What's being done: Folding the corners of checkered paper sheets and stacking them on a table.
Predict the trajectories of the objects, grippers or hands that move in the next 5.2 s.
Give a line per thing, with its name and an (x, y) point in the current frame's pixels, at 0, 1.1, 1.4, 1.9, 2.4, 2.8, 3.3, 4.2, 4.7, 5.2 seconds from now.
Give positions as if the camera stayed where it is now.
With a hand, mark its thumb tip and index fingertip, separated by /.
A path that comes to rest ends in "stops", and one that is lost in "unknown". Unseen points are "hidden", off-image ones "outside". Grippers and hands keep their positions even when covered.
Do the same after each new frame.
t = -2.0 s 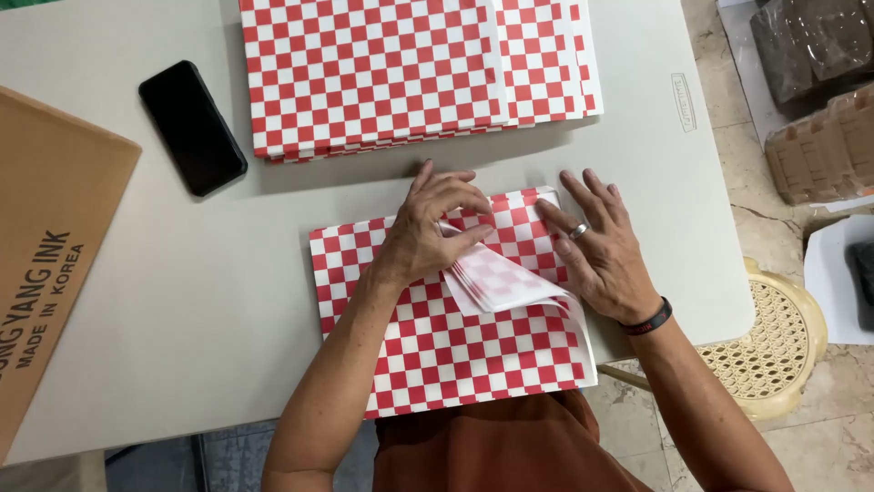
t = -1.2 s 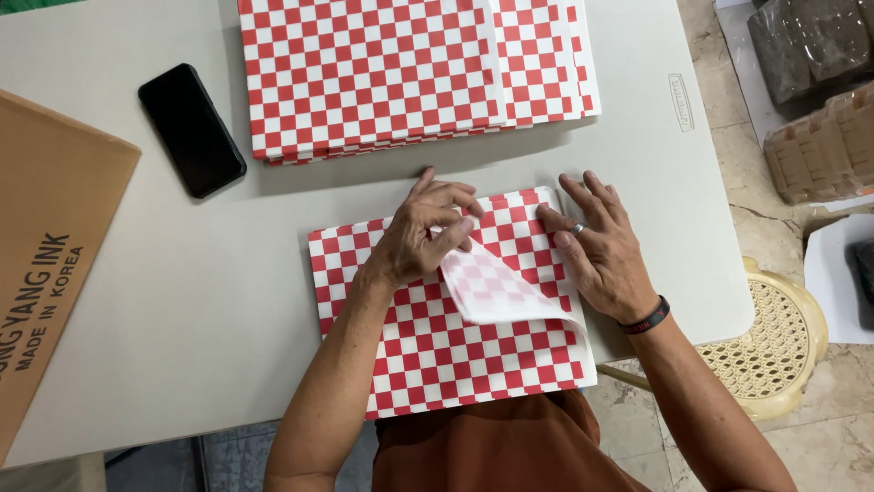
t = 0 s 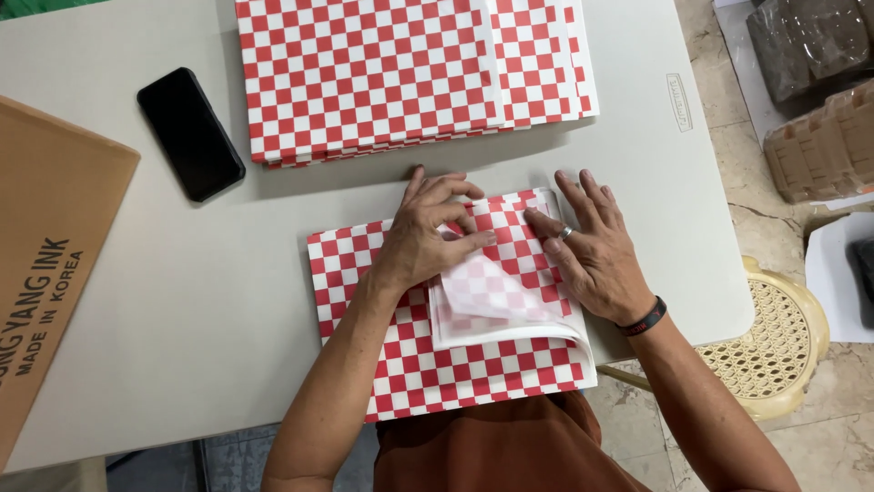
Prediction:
left hand: (494, 241)/(471, 238) (488, 237)/(484, 210) (467, 246)/(479, 244) (491, 242)/(483, 222) (492, 239)/(467, 248) (482, 240)/(485, 199) (491, 237)/(467, 250) (484, 240)/(485, 228) (483, 254)/(464, 256) (485, 242)/(482, 231)
right hand: (548, 244)/(528, 212) (543, 250)/(522, 216) (578, 230)/(550, 201) (545, 246)/(526, 212) (555, 235)/(535, 211) (578, 233)/(553, 192) (555, 236)/(531, 212) (549, 247)/(541, 218) (545, 236)/(527, 213) (545, 241)/(557, 201)

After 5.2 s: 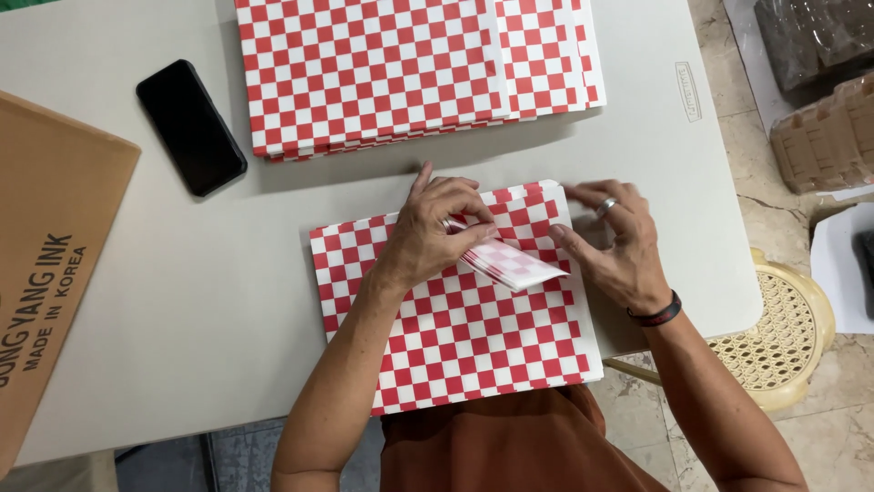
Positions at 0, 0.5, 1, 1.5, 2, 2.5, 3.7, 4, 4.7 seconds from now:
left hand: (492, 234)/(489, 223) (502, 239)/(495, 205) (507, 234)/(492, 211) (491, 235)/(468, 250) (509, 239)/(500, 224) (502, 224)/(485, 243) (500, 257)/(486, 256) (515, 251)/(499, 236) (454, 207)/(472, 174)
right hand: (553, 233)/(566, 192) (539, 232)/(552, 242) (540, 231)/(558, 243) (545, 217)/(554, 237) (547, 229)/(556, 240) (544, 224)/(547, 232) (549, 220)/(552, 229) (544, 231)/(550, 240) (545, 261)/(527, 242)

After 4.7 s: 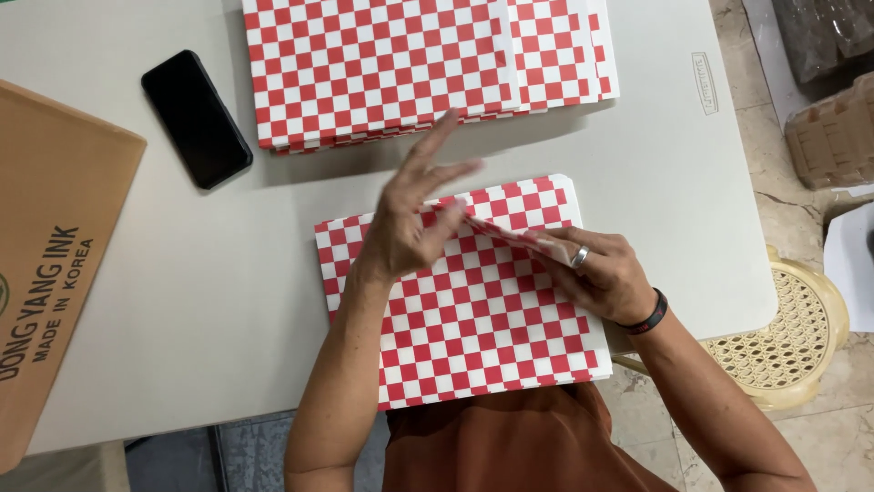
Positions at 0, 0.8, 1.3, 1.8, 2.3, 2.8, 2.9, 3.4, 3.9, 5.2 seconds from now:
left hand: (462, 201)/(481, 167) (485, 214)/(507, 216) (504, 232)/(483, 232) (502, 230)/(498, 205) (496, 229)/(481, 245) (503, 229)/(500, 198) (497, 229)/(499, 182) (505, 238)/(491, 228) (481, 231)/(481, 232) (507, 238)/(493, 218)
right hand: (555, 256)/(536, 236) (538, 276)/(522, 254) (569, 227)/(544, 202) (592, 234)/(552, 193) (581, 216)/(556, 191) (583, 221)/(549, 191) (597, 213)/(567, 181) (567, 223)/(540, 202) (588, 216)/(560, 189) (568, 223)/(541, 197)

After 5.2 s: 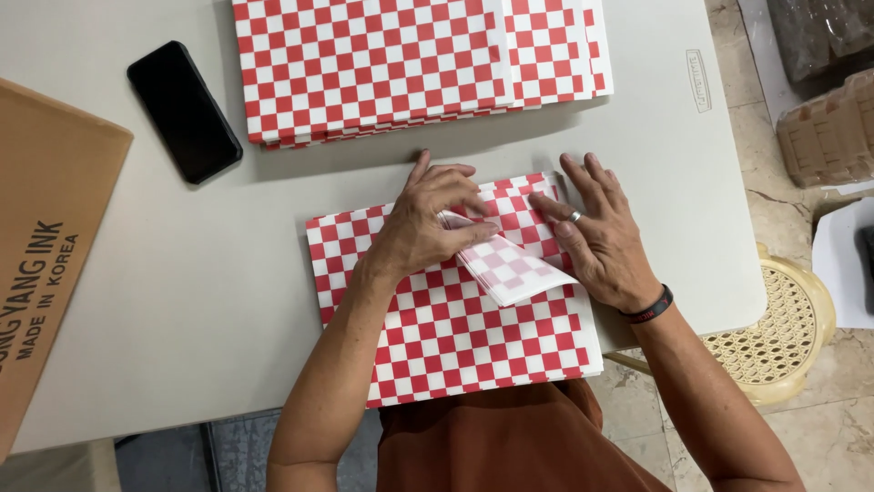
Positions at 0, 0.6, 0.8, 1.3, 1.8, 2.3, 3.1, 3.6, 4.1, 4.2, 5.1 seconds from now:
left hand: (500, 236)/(486, 216) (505, 235)/(481, 230) (504, 234)/(485, 224) (486, 232)/(476, 239) (499, 224)/(490, 214) (485, 236)/(477, 238) (475, 233)/(486, 232) (502, 224)/(496, 213) (480, 232)/(480, 247) (501, 226)/(475, 239) (503, 232)/(482, 226)
right hand: (560, 222)/(533, 196) (559, 218)/(537, 194) (565, 218)/(535, 193) (577, 210)/(545, 193) (563, 220)/(536, 194) (572, 215)/(546, 194) (585, 211)/(553, 192) (562, 222)/(535, 198) (567, 214)/(542, 191) (562, 218)/(538, 194) (560, 219)/(534, 197)

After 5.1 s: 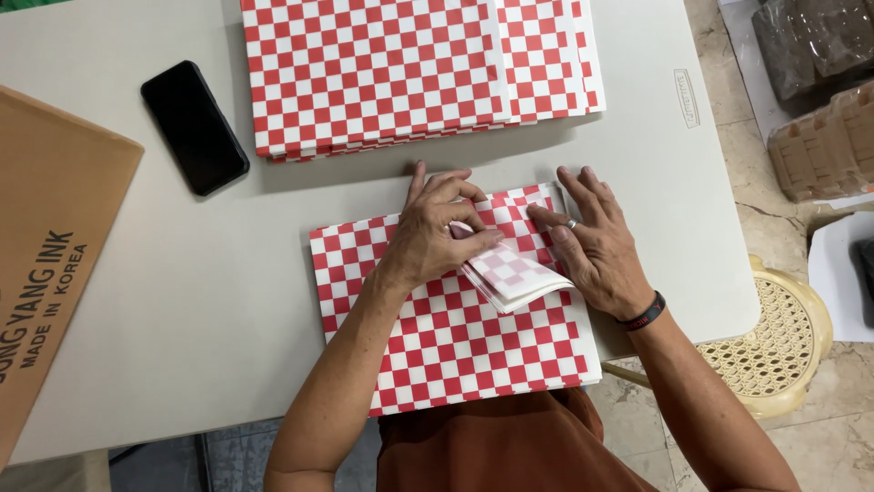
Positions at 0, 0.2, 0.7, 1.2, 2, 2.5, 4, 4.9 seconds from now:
thin stack of red-and-white checkered paper sheets: (453, 299) (454, 300) (453, 301) (452, 300) (452, 299) (453, 300) (451, 299) (400, 334)
left hand: (501, 241)/(481, 234) (494, 234)/(492, 189) (494, 212)/(497, 194) (496, 229)/(475, 241) (499, 230)/(479, 247) (504, 233)/(490, 208) (504, 233)/(486, 206) (417, 256)/(390, 229)
right hand: (556, 227)/(531, 206) (580, 220)/(552, 192) (582, 248)/(544, 223) (576, 226)/(547, 203) (574, 217)/(543, 204) (572, 222)/(544, 192) (563, 223)/(534, 204) (458, 231)/(439, 222)

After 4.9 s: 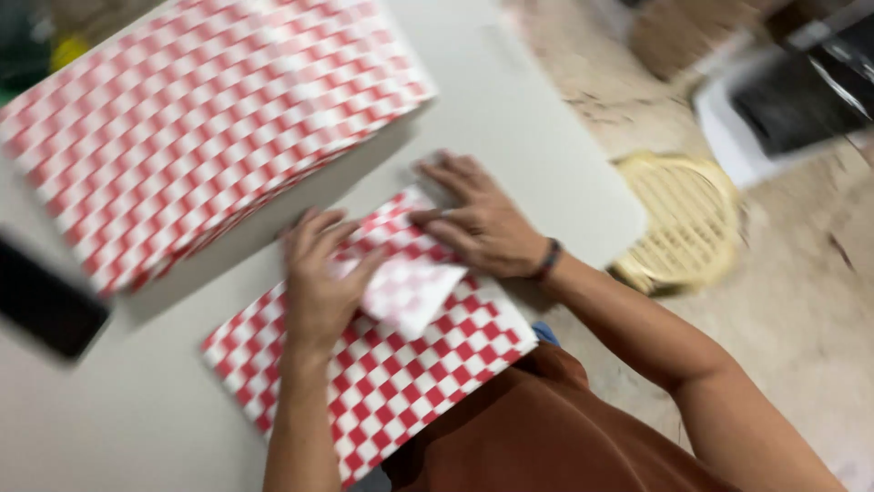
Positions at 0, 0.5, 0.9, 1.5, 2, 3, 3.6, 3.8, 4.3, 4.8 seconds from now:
thin stack of red-and-white checkered paper sheets: (371, 336) (351, 365) (409, 292) (411, 296) stops
left hand: (386, 256)/(357, 229) (314, 312)/(327, 306) (453, 235)/(431, 191) (435, 233)/(436, 238) (458, 230)/(445, 203) (457, 233)/(440, 228) (460, 245)/(450, 193) (465, 248)/(453, 210) (418, 221)/(446, 247) (462, 243)/(448, 231)
right hand: (425, 229)/(406, 220) (382, 248)/(363, 238) (502, 206)/(476, 190) (534, 205)/(501, 197) (519, 220)/(492, 204) (542, 206)/(506, 185) (519, 213)/(495, 198) (528, 218)/(499, 186) (542, 208)/(505, 185) (527, 212)/(501, 201)

